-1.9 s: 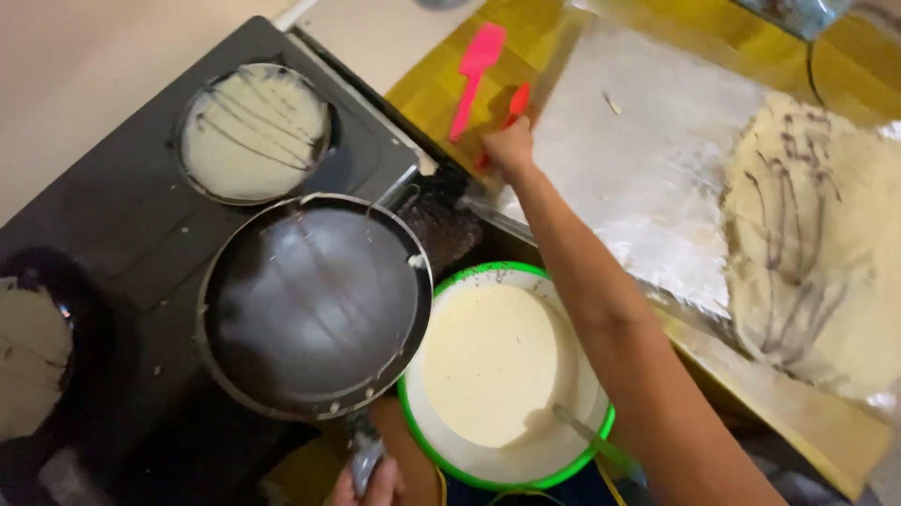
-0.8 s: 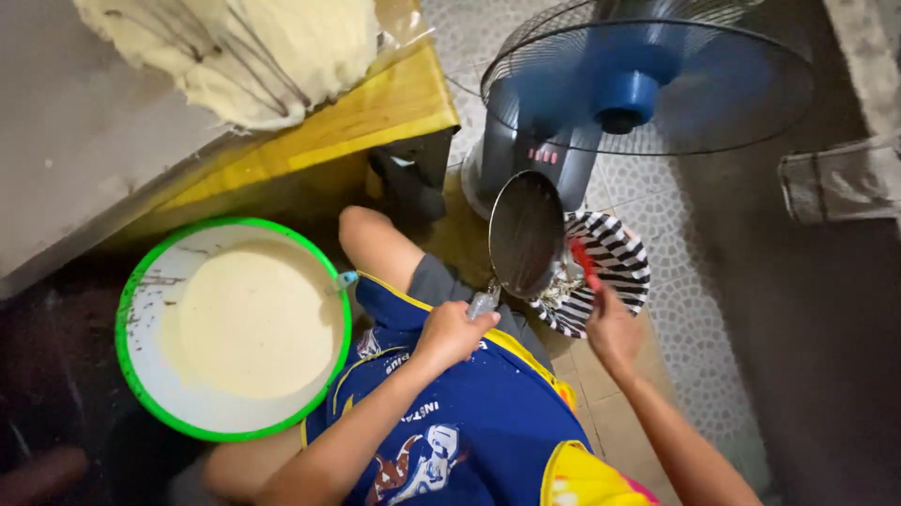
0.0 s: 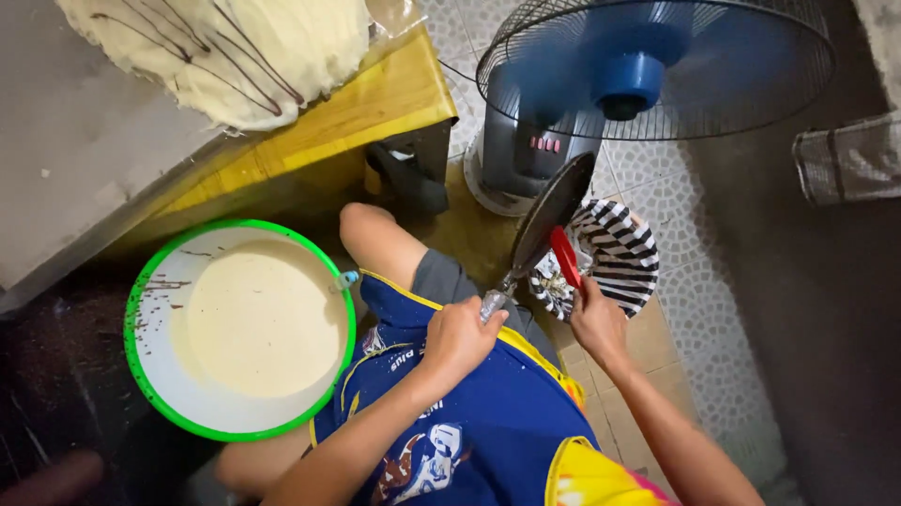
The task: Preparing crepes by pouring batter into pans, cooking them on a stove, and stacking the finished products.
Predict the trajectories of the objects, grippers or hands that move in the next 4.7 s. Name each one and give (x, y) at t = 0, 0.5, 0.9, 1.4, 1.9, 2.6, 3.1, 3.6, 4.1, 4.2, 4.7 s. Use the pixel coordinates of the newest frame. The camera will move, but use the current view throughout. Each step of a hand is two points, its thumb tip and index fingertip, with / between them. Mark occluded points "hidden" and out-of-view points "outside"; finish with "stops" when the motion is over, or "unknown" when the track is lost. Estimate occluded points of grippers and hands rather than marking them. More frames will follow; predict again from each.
small black frying pan: (552, 216) (545, 214) (481, 215) (332, 327) (220, 412) (185, 396) (148, 403) (161, 385) (176, 354) (201, 362) (203, 333)
red plastic spatula: (566, 259) (593, 275) (578, 245) outside outside stops
ladle with green handle: (343, 281) (343, 281) (343, 281) (343, 281) (317, 282) (270, 285) (163, 375) (80, 413) (140, 374) (160, 342) (200, 277)
left hand: (504, 316)/(479, 323) (501, 308)/(484, 329) (429, 323)/(432, 348) unknown
right hand: (574, 293)/(577, 281) (588, 295)/(593, 287) (569, 250)/(573, 249) (48, 305)/(6, 287) (312, 310)/(282, 284) (314, 250)/(306, 236) (248, 318)/(210, 326) (188, 343)/(136, 356) (245, 319)/(198, 323) (257, 300)/(217, 294) (305, 259)/(274, 236)

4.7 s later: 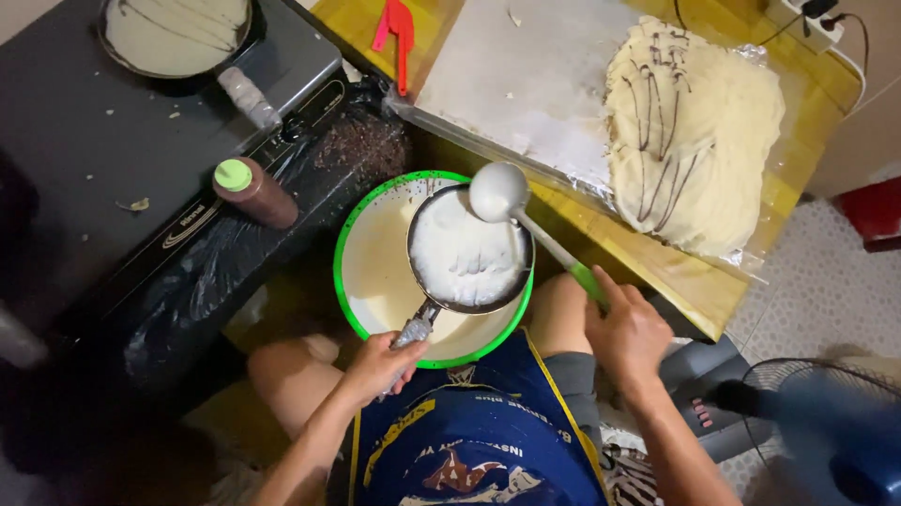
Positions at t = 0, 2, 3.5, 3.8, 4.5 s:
small black frying pan: (470, 249) hidden hidden hidden outside
small black frying pan: (1, 148) outside (670, 122) (668, 69) (50, 340)
ladle with green handle: (543, 238) hidden (520, 331) stops
right hand: (588, 298)/(594, 269) outside (696, 227)/(715, 185) (694, 196)/(716, 152) (276, 250)/(302, 189)

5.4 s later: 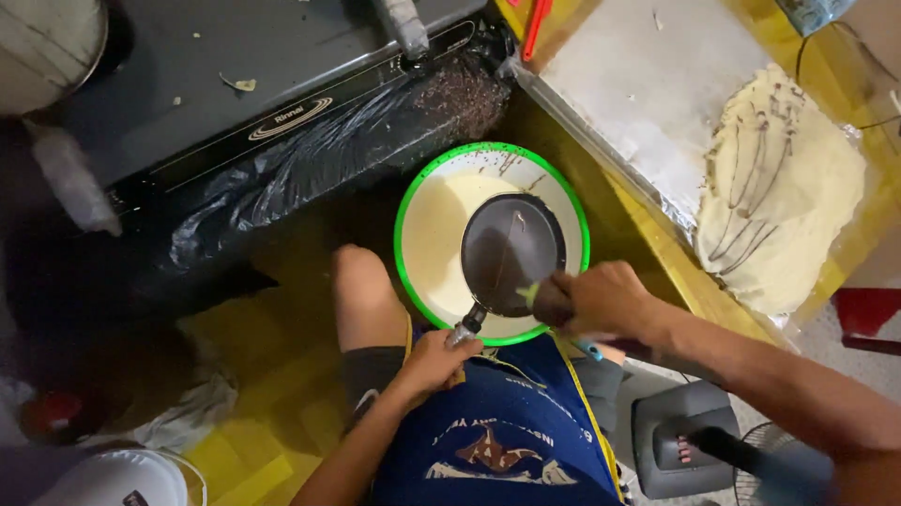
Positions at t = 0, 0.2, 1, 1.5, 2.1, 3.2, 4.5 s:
small black frying pan: (514, 254) (523, 256) (482, 242) (457, 232) (476, 215) (505, 175) (552, 242)
ladle with green handle: (580, 344) (580, 344) (559, 322) (546, 309) (590, 281) (598, 248) (624, 238)
chocolate squeeze bottle with green cap: (560, 302) (595, 285) (337, 111) (349, 111) stops
right hand: (561, 322)/(560, 270) (583, 318)/(591, 267) (323, 146)/(354, 88) (572, 323)/(583, 335) (651, 329)/(640, 304) (681, 306)/(657, 284) (657, 311)/(669, 283)

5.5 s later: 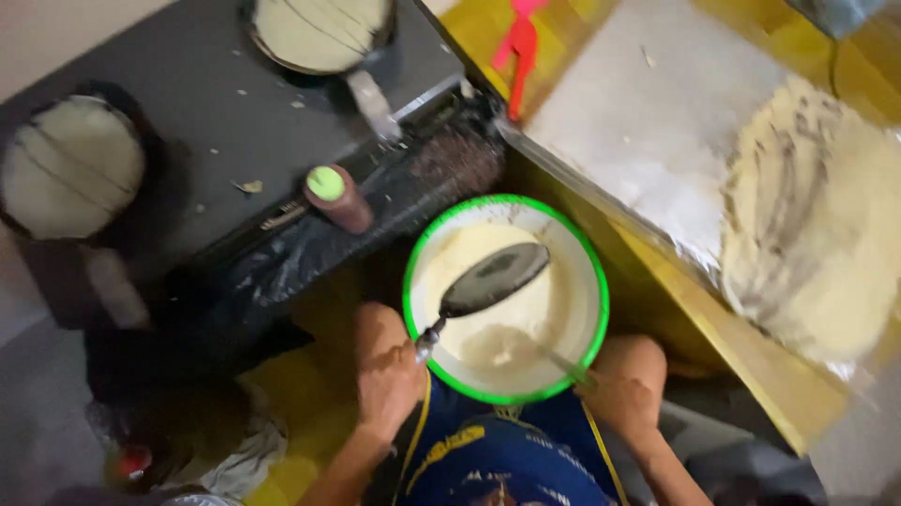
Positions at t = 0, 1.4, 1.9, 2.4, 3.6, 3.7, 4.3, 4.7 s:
small black frying pan: (494, 280) (327, 46) stops
small black frying pan: (321, 28) (752, 197) (826, 208) (490, 149) (527, 341) (537, 336) (393, 286) (236, 339)
ladle with green handle: (555, 360) (587, 383) stops
chocolate squeeze bottle with green cap: (338, 198) (338, 198) (338, 198) (338, 198) (577, 341) (595, 388) (508, 270) (368, 234)
left hand: (419, 356)/(408, 357) (301, 116)/(338, 108) (530, 251)/(492, 194) (570, 368)/(544, 303) (498, 433)/(473, 454) (503, 424)/(485, 445) (393, 416)/(396, 420) (309, 459)/(310, 473)
right hand: (581, 381)/(583, 361) (750, 353)/(713, 325) (818, 340)/(852, 307) (569, 316)/(529, 321) (578, 381)/(587, 343) (599, 402)/(609, 376) (482, 289)/(512, 237) (347, 264)/(369, 235)

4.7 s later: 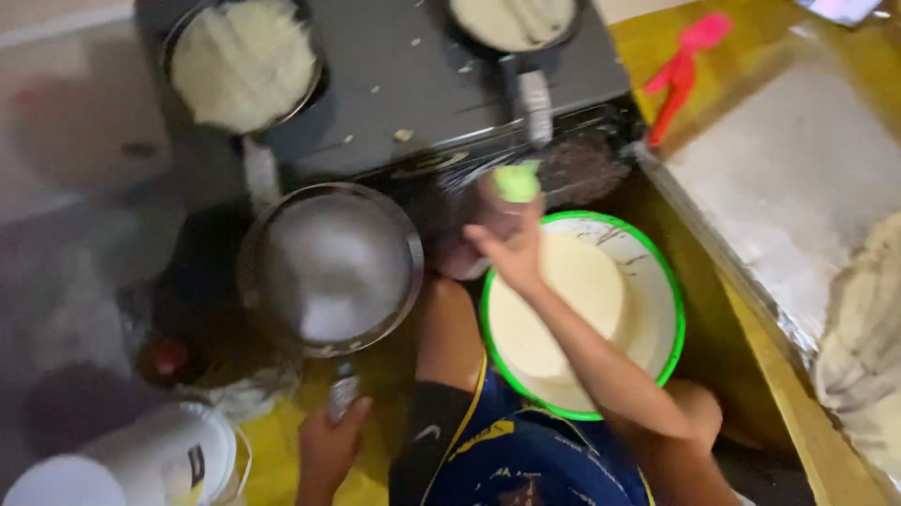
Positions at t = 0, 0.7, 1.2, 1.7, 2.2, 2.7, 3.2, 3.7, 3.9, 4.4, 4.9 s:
small black frying pan: (331, 268) (562, 304) (416, 243) (387, 273) (564, 305) (581, 294) (567, 266) (625, 270) (626, 324) (648, 328) (664, 337)
ladle with green handle: (645, 417) (645, 417) (645, 417) (649, 392) (653, 368) (659, 357) (686, 314) (690, 360) (694, 341) (736, 356) (738, 360)
chocolate squeeze bottle with green cap: (500, 208) (617, 369) (568, 250) (459, 178) stops
left hand: (367, 404)/(362, 418) (526, 404)/(517, 410) (428, 378)/(422, 394) (413, 417)/(397, 418) (501, 380)/(466, 382) (525, 342)/(502, 361) (511, 328)/(502, 358) (575, 375)/(562, 391) (579, 358)/(555, 378) (567, 399)/(542, 399) (571, 406)/(555, 414)
right hand: (475, 231)/(501, 209) (601, 401)/(617, 353) (545, 265)/(572, 212) (513, 299)/(533, 267) (692, 407)/(687, 406) (716, 435)/(716, 401) (737, 388)/(739, 356) (762, 441)/(751, 414) (738, 423)/(745, 390) (757, 441)/(780, 416) (785, 453)/(795, 427)

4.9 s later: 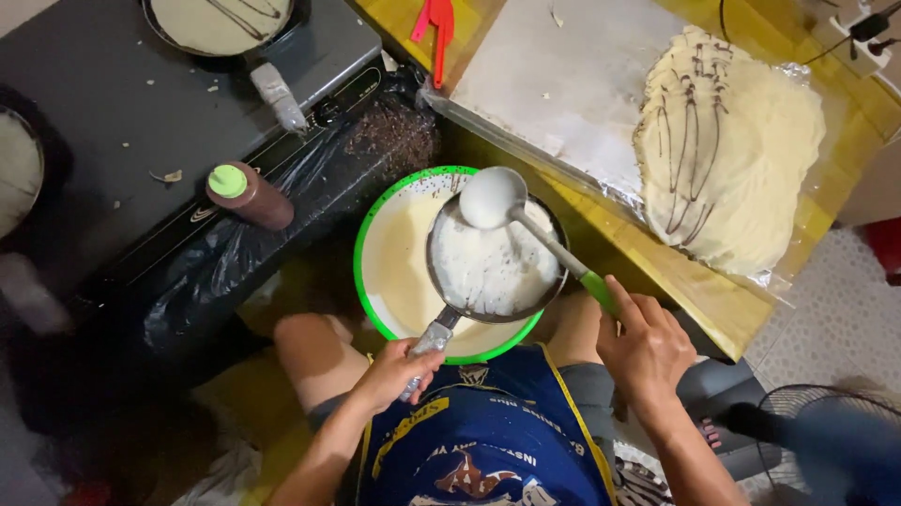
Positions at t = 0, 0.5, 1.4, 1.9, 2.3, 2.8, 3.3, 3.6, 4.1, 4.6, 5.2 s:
small black frying pan: (17, 171) (17, 171) (17, 171) outside (379, 130) (727, 151) (703, 146) (671, 71) (199, 256) (288, 303) (456, 274)
small black frying pan: (497, 253) (449, 261) (420, 242) (121, 127) outside hidden hidden hidden outside stops
ladle with green handle: (549, 245) (523, 315) (522, 323) stops
chocolate squeeze bottle with green cap: (249, 195) (249, 195) (249, 195) (249, 195) (249, 195) (249, 195) (249, 195) (249, 195) (270, 198) (293, 201) (497, 268)
left hand: (443, 352)/(434, 366) (373, 346)/(352, 360) (428, 338)/(430, 366) (193, 274)/(209, 283) (47, 249)/(87, 264) (161, 266)/(215, 277) (238, 332)/(283, 342) (356, 308)/(349, 302) (293, 379)/(292, 369) (314, 419)/(311, 444) (430, 379)/(426, 386)
right hand: (613, 304)/(608, 279) (557, 338)/(538, 325) (138, 279)/(153, 308) outside (436, 239)/(447, 261) (681, 283)/(685, 278) (739, 259)/(758, 220) (691, 211)/(729, 179) (329, 255)/(321, 293) (271, 227)/(289, 164) (507, 313)/(514, 275)

